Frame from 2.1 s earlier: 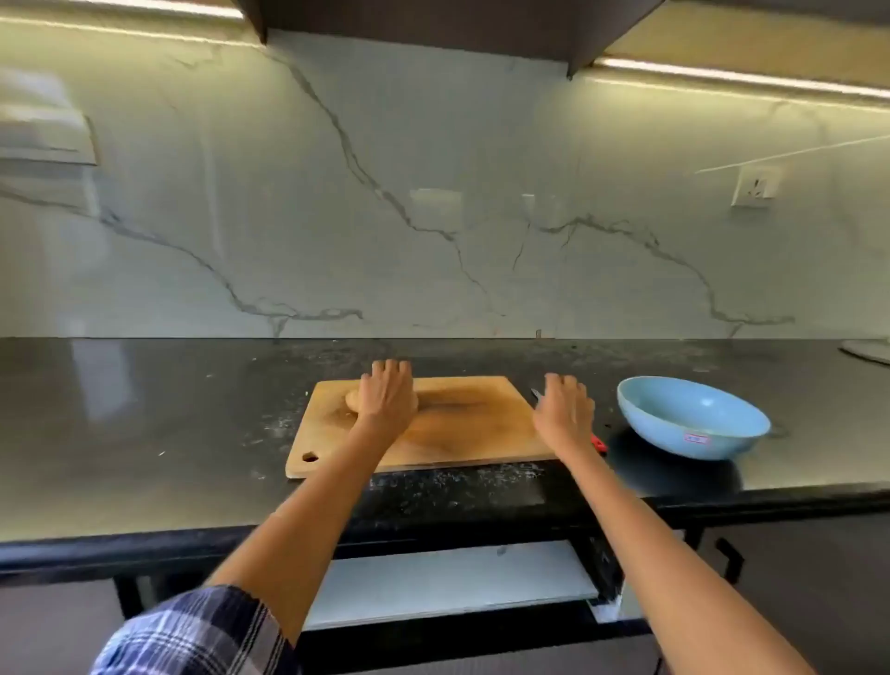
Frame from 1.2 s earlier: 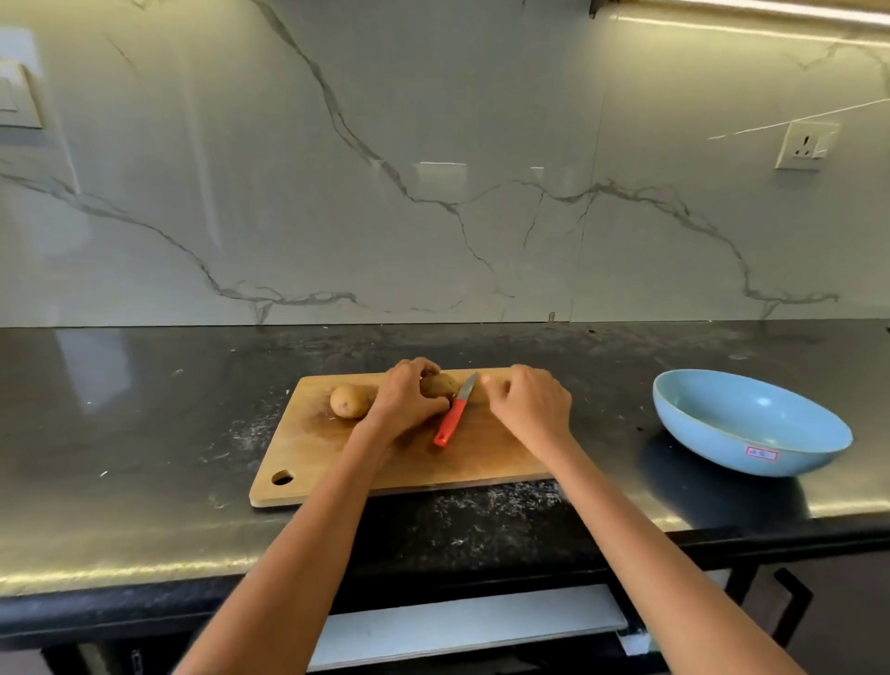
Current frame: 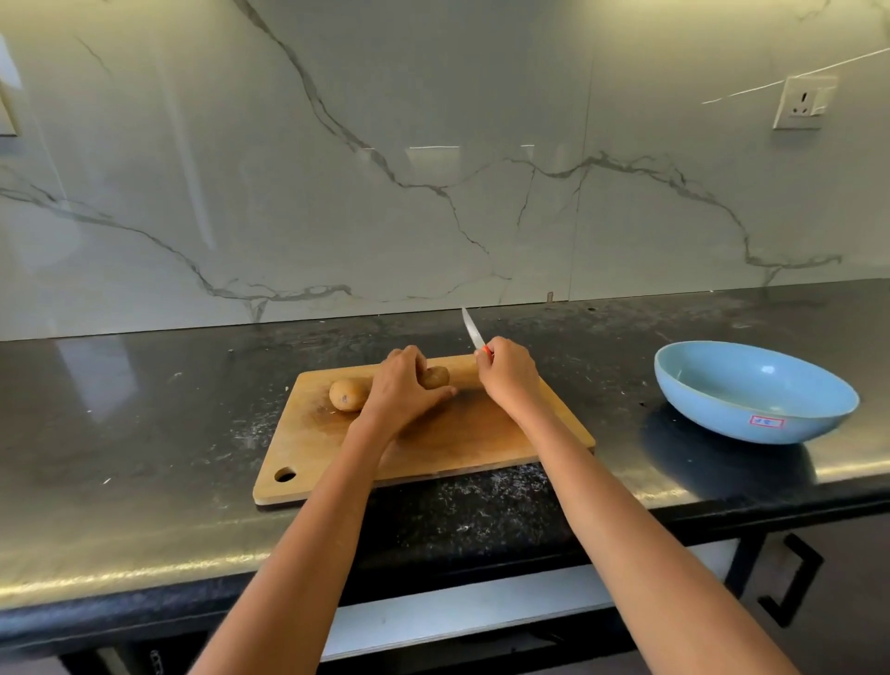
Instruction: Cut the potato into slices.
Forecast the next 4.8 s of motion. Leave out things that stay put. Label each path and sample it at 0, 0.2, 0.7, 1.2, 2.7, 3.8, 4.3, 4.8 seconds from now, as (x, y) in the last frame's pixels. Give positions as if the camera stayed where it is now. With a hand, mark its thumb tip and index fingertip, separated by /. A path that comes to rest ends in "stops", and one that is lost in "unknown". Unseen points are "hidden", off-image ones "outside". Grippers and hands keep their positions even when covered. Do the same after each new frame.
small knife with red handle: (485, 349) (490, 338) (458, 376) (438, 395) (444, 394) (447, 427) (464, 423) (469, 420)
left hand: (451, 382)/(424, 369) (447, 386)/(428, 365) (445, 390)/(435, 360) (444, 390)/(427, 360) (442, 388)/(422, 361) (433, 385)/(407, 359) (428, 382)/(412, 360) (426, 385)/(414, 357)
right hand: (480, 345)/(484, 356) (489, 335)/(493, 339) (476, 368)/(483, 394) (474, 395)/(477, 412) (476, 393)/(478, 397) (486, 417)/(487, 430) (509, 406)/(503, 421) (510, 401)/(510, 413)

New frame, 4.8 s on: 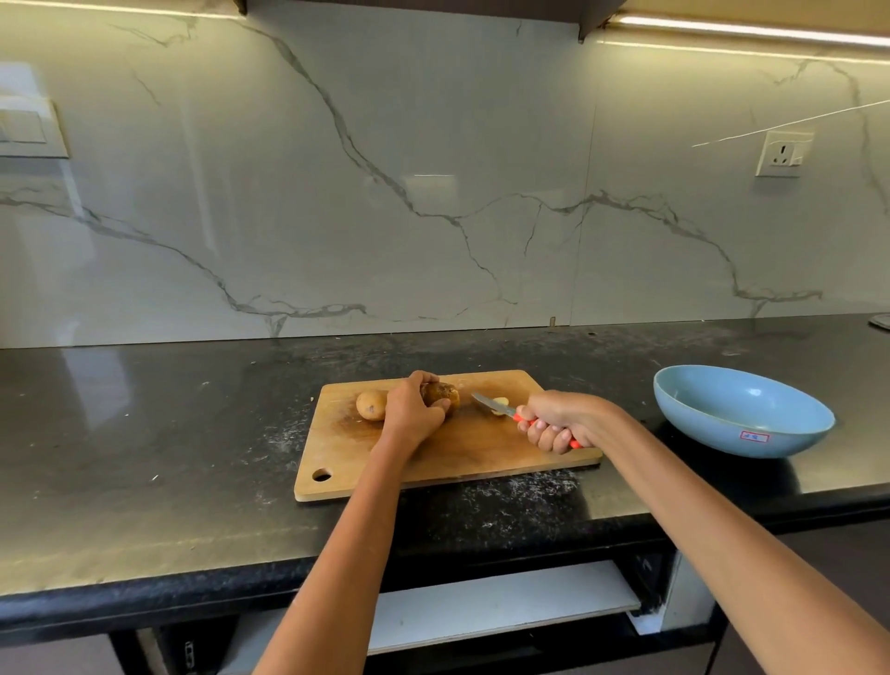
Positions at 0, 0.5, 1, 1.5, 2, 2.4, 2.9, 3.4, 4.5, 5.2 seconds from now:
small knife with red handle: (517, 416) (522, 416) (488, 394) (467, 394) (452, 388) (473, 419) (512, 416) (523, 413) (463, 395) (487, 427)
left hand: (445, 398)/(435, 373) (457, 401)/(492, 380) (445, 400)/(427, 374) (447, 396)/(439, 391) (443, 400)/(439, 406) (446, 396)/(433, 400) (446, 397)/(434, 383) (448, 402)/(431, 372) (446, 399)/(433, 384) (444, 398)/(426, 378)
right hand: (523, 414)/(525, 425) (529, 414)/(533, 425) (493, 399)/(494, 402) (475, 401)/(478, 415) (459, 397)/(463, 400) (483, 435)/(490, 447) (525, 422)/(523, 433) (527, 411)/(531, 423) (467, 405)/(475, 414) (499, 438)/(507, 450)

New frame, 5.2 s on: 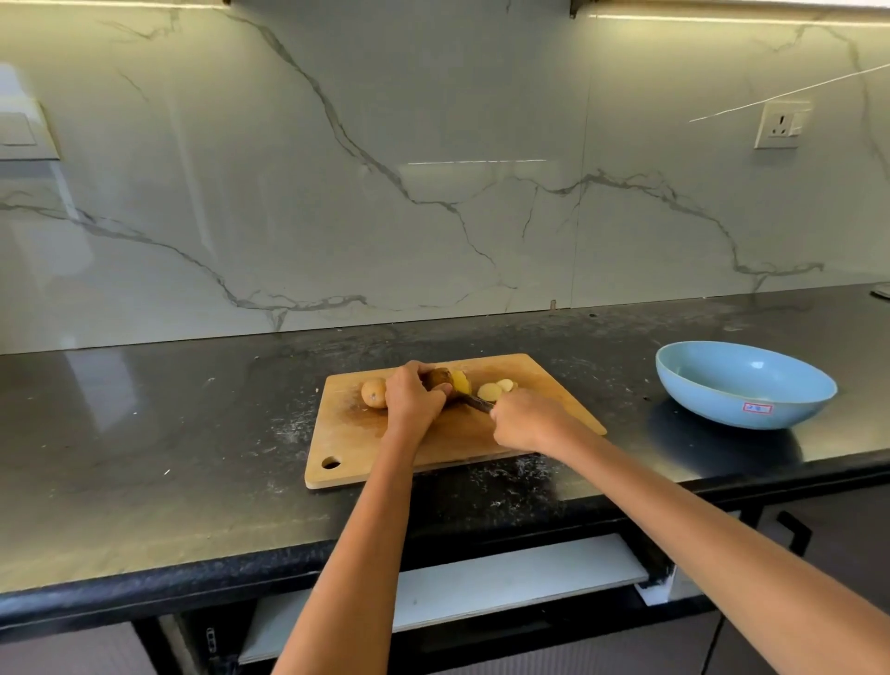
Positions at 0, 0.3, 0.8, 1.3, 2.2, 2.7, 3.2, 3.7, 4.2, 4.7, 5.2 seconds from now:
small knife with red handle: (491, 409) (518, 393) (473, 381) (452, 372) (489, 415) (470, 386) (447, 376) (461, 412) (498, 404) (478, 383) (459, 387)
right hand: (504, 420)/(512, 431) (534, 402)/(528, 407) (477, 388)/(480, 392) (456, 385)/(462, 386) (502, 428)/(501, 439) (479, 390)/(476, 396) (454, 394)/(457, 395) (475, 431)/(478, 442) (512, 416)/(511, 431) (487, 392)/(485, 390) (474, 395)/(472, 399)

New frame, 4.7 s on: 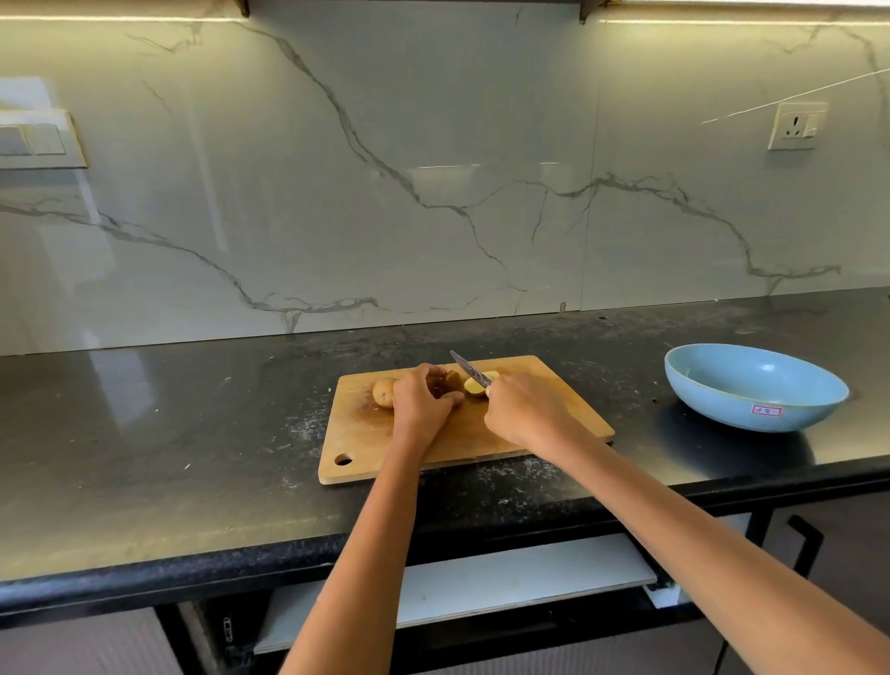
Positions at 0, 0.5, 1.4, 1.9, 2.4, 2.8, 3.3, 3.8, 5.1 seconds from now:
small knife with red handle: (487, 384) (468, 388) (488, 401) (495, 385) (495, 384) (506, 382) (493, 385) (473, 402) (508, 424)
brown potato: (444, 384) (442, 382) (447, 384) (446, 390) (450, 395) (447, 395) (437, 391) (428, 397) (429, 397)
left hand: (460, 391)/(443, 370) (446, 388)/(446, 379) (450, 389)/(441, 369) (461, 397)/(449, 371) (463, 401)/(447, 371) (470, 395)/(449, 379) (452, 410)/(448, 379) (451, 413)/(438, 388) (445, 408)/(432, 385)
right hand: (496, 392)/(494, 391) (483, 395)/(481, 399) (501, 411)/(501, 425) (504, 391)/(503, 403) (503, 386)/(501, 398) (511, 384)/(515, 412) (498, 390)/(504, 412) (489, 426)/(491, 439) (517, 428)/(518, 442)

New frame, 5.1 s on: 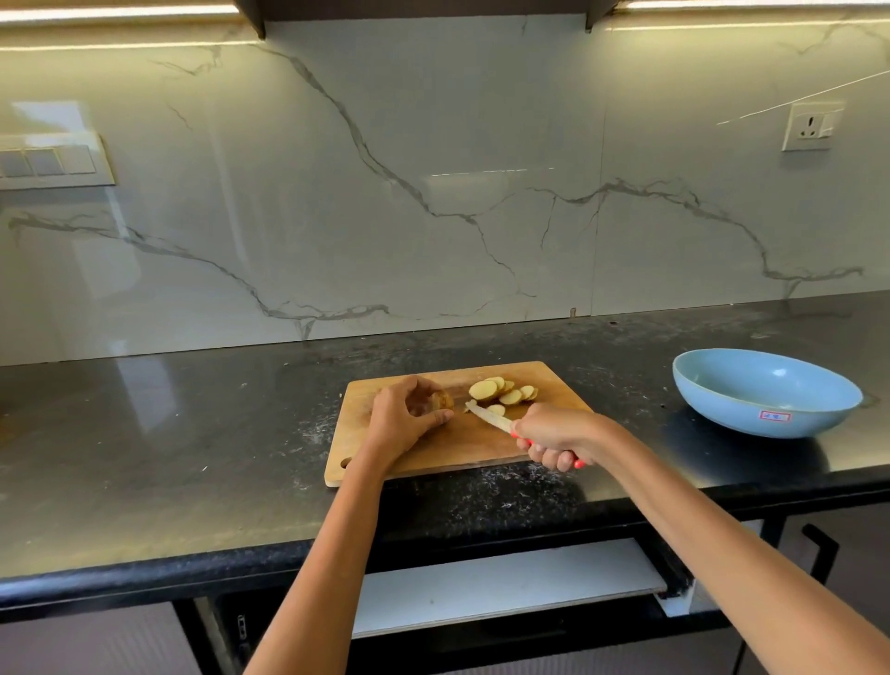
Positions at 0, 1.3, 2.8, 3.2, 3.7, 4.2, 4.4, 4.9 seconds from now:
small knife with red handle: (513, 429) (539, 401) (464, 401) (459, 403) (468, 426) (503, 400) (473, 400) (466, 402)
left hand: (451, 413)/(439, 390) (446, 410)/(435, 388) (446, 403)/(436, 386) (444, 403)/(437, 388) (439, 398)/(430, 385) stops
right hand: (522, 433)/(523, 447) (542, 403)/(568, 424) (473, 413)/(472, 427) (464, 419)/(464, 422) (481, 436)/(485, 447) (518, 408)/(513, 415) (489, 412)/(479, 410) (478, 420)/(470, 415)

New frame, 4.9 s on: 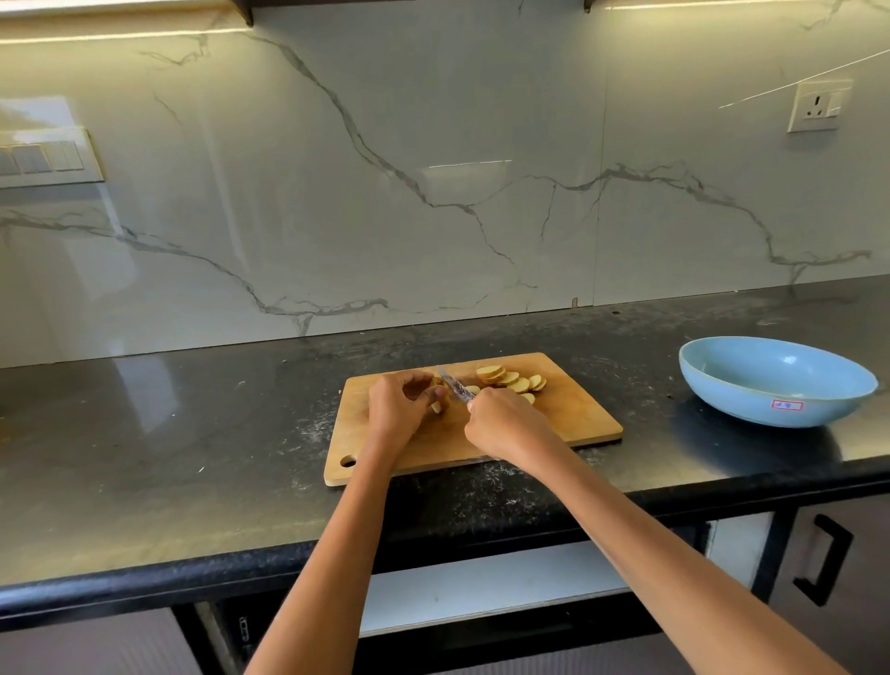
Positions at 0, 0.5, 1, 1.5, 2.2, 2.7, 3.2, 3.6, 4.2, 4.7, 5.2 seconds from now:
small knife with red handle: (467, 397) (457, 398) (466, 414) (504, 421) (463, 396) (462, 390) (455, 392) (454, 397) (475, 425) (504, 422) (541, 373)
brown potato: (432, 390) (429, 391) (432, 392) (429, 391) (430, 391) (433, 391) (432, 390) (433, 390) (428, 390) (445, 406) (469, 402)
left hand: (439, 385)/(428, 372) (439, 386)/(435, 378) (439, 386)/(429, 375) (435, 386)/(427, 377) (438, 388)/(430, 376) (444, 388)/(438, 375) (443, 388)/(437, 377) (441, 387)/(429, 377) (434, 382)/(424, 375) (461, 411)/(445, 376) (497, 406)/(464, 360)
right hand: (480, 414)/(472, 410) (466, 415)/(464, 417) (482, 431)/(481, 440) (515, 429)/(517, 439) (477, 412)/(471, 416) (475, 410)/(469, 420) (467, 411)/(460, 413) (464, 415)/(460, 414) (486, 437)/(489, 447) (515, 431)/(520, 438) (525, 389)/(555, 404)

